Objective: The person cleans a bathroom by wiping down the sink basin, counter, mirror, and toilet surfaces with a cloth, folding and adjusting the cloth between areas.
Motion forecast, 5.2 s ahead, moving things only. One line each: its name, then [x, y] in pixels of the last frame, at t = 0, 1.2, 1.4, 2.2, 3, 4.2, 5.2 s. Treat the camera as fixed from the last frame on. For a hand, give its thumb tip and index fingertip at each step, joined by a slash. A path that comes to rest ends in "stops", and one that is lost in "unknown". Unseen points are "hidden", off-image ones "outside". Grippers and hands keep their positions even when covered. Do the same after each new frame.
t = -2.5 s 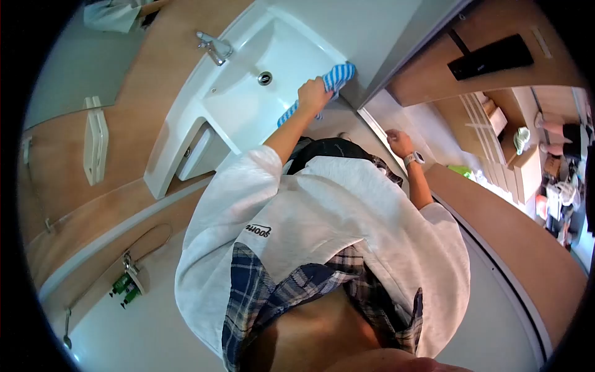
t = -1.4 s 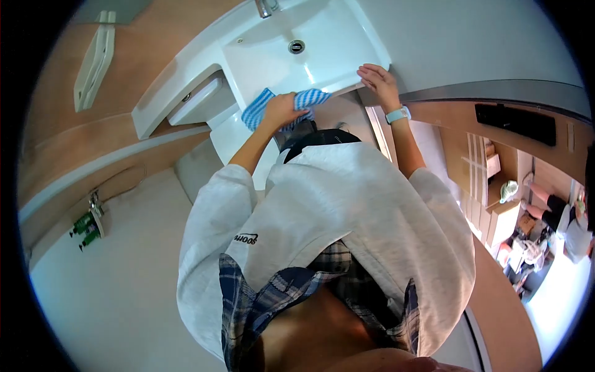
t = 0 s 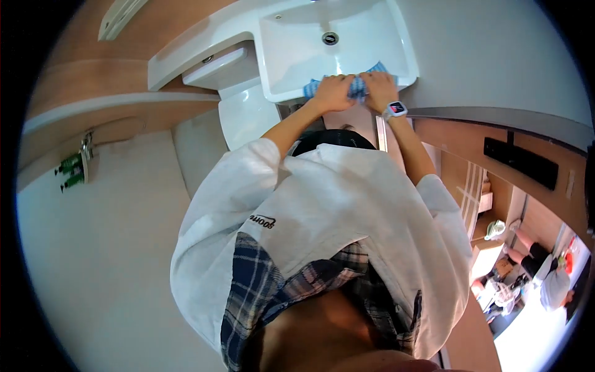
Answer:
blue and white striped cloth: [356, 86] [300, 50] [298, 58] [282, 57] [282, 5] [335, 16] outside
left hand: [353, 101]/[353, 75] [298, 59]/[298, 40] [294, 72]/[290, 52] [275, 56]/[260, 37] [310, 16]/outside [328, 24]/[336, 21] [380, 12]/outside
right hand: [368, 94]/[362, 76] [398, 123]/[400, 112] [394, 110]/[395, 98] [378, 133]/[378, 123] [354, 85]/[362, 95] [351, 86]/[378, 93] [375, 84]/[388, 92]

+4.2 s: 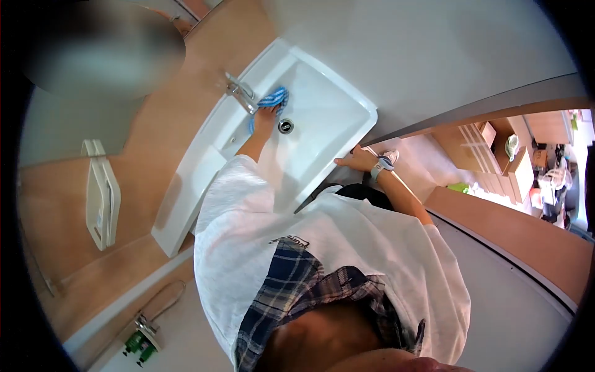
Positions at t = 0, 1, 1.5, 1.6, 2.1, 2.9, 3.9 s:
blue and white striped cloth: [271, 102] [286, 58] [345, 103] [352, 108] [334, 153] [345, 127] [283, 172]
left hand: [272, 114]/[275, 106] [303, 73]/[294, 54] [348, 124]/[361, 106] [353, 127]/[370, 115] [328, 164]/[339, 153] [361, 129]/[360, 114] [268, 161]/[267, 152]
right hand: [334, 162]/[355, 145] [349, 142]/[360, 136] [348, 143]/[359, 141] [350, 143]/[361, 140] [368, 168]/[370, 165] [424, 197]/[422, 195] [299, 168]/[299, 171]

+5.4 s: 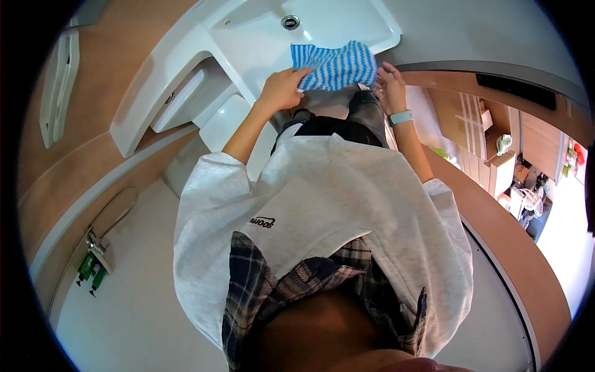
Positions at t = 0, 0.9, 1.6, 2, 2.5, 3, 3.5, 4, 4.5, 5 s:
blue and white striped cloth: [335, 67] [316, 55] [315, 66] [280, 81] [346, 47] [270, 81] [246, 56] [254, 71] [343, 49] [308, 77]
left hand: [302, 94]/[310, 74] [304, 100]/[300, 91] [337, 79]/[330, 63] [295, 100]/[285, 83] [368, 57]/[366, 46] [276, 111]/[276, 89] [219, 64]/[240, 45] [251, 99]/[269, 81] [369, 62]/[360, 51] [306, 93]/[303, 75]
right hand: [378, 69]/[382, 62] [360, 42]/[364, 31] [342, 72]/[333, 54] [302, 94]/[291, 84] [373, 52]/[366, 34] [286, 105]/[271, 89] [350, 93]/[347, 75] [375, 92]/[370, 93] [402, 101]/[393, 103] [375, 95]/[369, 99]

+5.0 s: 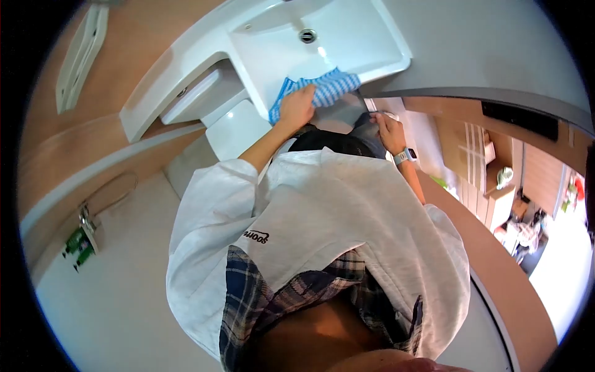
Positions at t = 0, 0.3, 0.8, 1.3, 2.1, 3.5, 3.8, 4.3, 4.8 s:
blue and white striped cloth: [317, 91] [284, 97] [260, 64] [338, 80] [286, 101] [224, 39] [209, 47] [188, 61] [151, 99]
left hand: [313, 107]/[312, 88] [269, 117]/[280, 99] [241, 75]/[260, 60] [362, 88]/[352, 69] [274, 121]/[282, 103] [226, 50]/[214, 28] [198, 55]/[186, 37] [182, 82]/[182, 50] [150, 111]/[142, 92]
right hand: [379, 116]/[373, 119] [361, 111]/[359, 105] [395, 135]/[395, 144] [402, 123]/[407, 133] [336, 94]/[332, 72] [326, 93]/[330, 78] stops

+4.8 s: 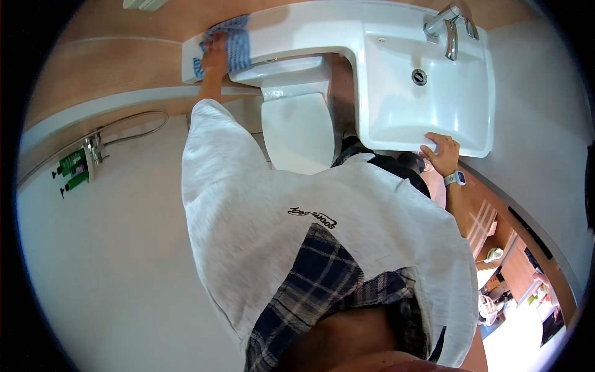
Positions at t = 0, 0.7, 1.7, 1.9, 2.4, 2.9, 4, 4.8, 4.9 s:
blue and white striped cloth: [229, 46] [241, 48] [384, 29] [371, 30] [377, 93] [375, 110] [421, 136] [445, 138] [457, 139]
left hand: [221, 58]/[222, 33] [239, 60]/[238, 34] [370, 40]/[388, 17] [362, 51]/[364, 21] [377, 125]/[371, 88] [376, 157]/[379, 131] [416, 151]/[424, 130] [435, 153]/[440, 134] [445, 153]/[450, 135]
right hand: [423, 147]/[428, 136] [421, 147]/[428, 136] [422, 146]/[426, 137] [421, 145]/[426, 136] [425, 142]/[428, 132] [380, 148]/[382, 137] [429, 153]/[428, 134] [453, 160]/[462, 141] [462, 162]/[471, 144]

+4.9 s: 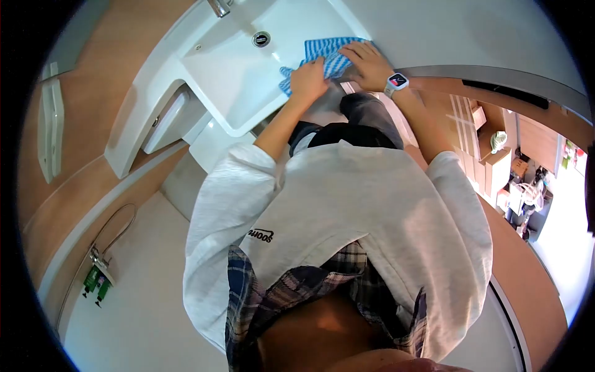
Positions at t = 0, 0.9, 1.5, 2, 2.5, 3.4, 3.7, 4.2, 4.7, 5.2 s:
blue and white striped cloth: [326, 60] [272, 90] [325, 50] [277, 93] [292, 73] [271, 90] [264, 76] [344, 42] [273, 94] [316, 48]
left hand: [327, 82]/[321, 61] [287, 116]/[276, 90] [344, 82]/[328, 56] [268, 100]/[264, 102] [306, 61]/[282, 51] [269, 93]/[256, 87] [269, 82]/[254, 64] [349, 45]/[340, 38] [271, 102]/[261, 99] [333, 54]/[325, 46]
right hand: [351, 76]/[342, 52] [291, 107]/[288, 80] [342, 62]/[344, 48] [327, 101]/[323, 80] [378, 125]/[378, 113] [349, 122]/[345, 112] [371, 129]/[368, 120] [396, 146]/[393, 138] [353, 127]/[349, 118] [399, 156]/[399, 149]

